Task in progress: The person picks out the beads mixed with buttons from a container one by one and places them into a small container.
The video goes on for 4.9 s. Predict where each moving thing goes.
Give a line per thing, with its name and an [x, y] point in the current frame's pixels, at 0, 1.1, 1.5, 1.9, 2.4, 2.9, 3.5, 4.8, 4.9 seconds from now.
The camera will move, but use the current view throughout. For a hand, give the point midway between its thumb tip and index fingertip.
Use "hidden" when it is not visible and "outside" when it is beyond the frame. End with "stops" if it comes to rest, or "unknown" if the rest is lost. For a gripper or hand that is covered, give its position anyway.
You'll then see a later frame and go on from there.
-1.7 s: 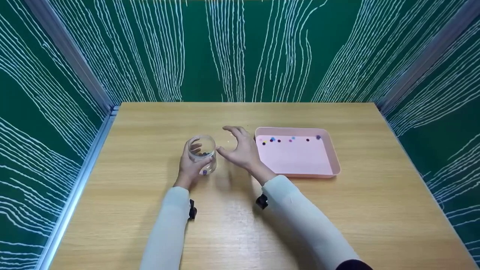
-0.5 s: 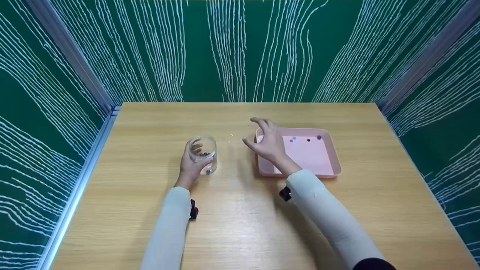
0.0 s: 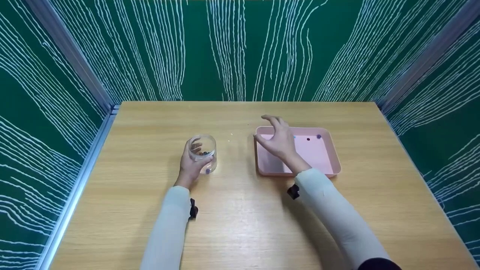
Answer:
right hand: [267, 124] [282, 124] [292, 127] [300, 129] [309, 130] [318, 131] [323, 134] [327, 134] [328, 134]

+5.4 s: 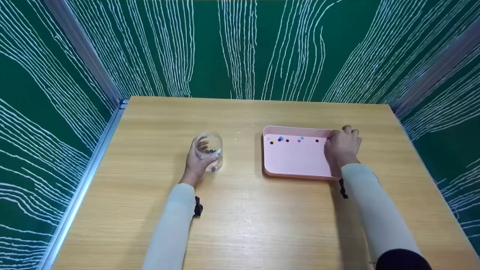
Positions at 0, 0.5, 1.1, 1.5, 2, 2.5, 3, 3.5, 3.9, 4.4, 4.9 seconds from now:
small purple-gray bead: hidden hidden hidden hidden [322, 132] [316, 132] [309, 132] [305, 132] [300, 131] [292, 131] [276, 131]
right hand: [339, 137] [338, 137] [339, 136] [336, 134] [333, 132] [326, 131] [320, 132] [316, 132] [310, 130] [302, 131] [286, 130]

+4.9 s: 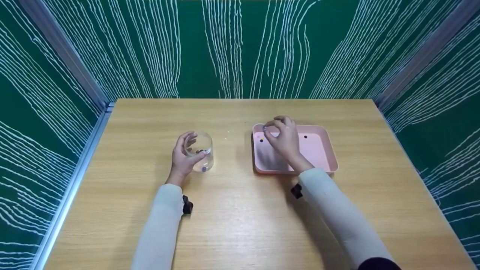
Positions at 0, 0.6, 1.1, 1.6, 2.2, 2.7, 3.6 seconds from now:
small purple-gray bead: [265, 128] [246, 132] [233, 139] [219, 141] [210, 144] [207, 146] hidden
right hand: [275, 127] [256, 130] [243, 136] [228, 140] [219, 142] [218, 144] [216, 140]

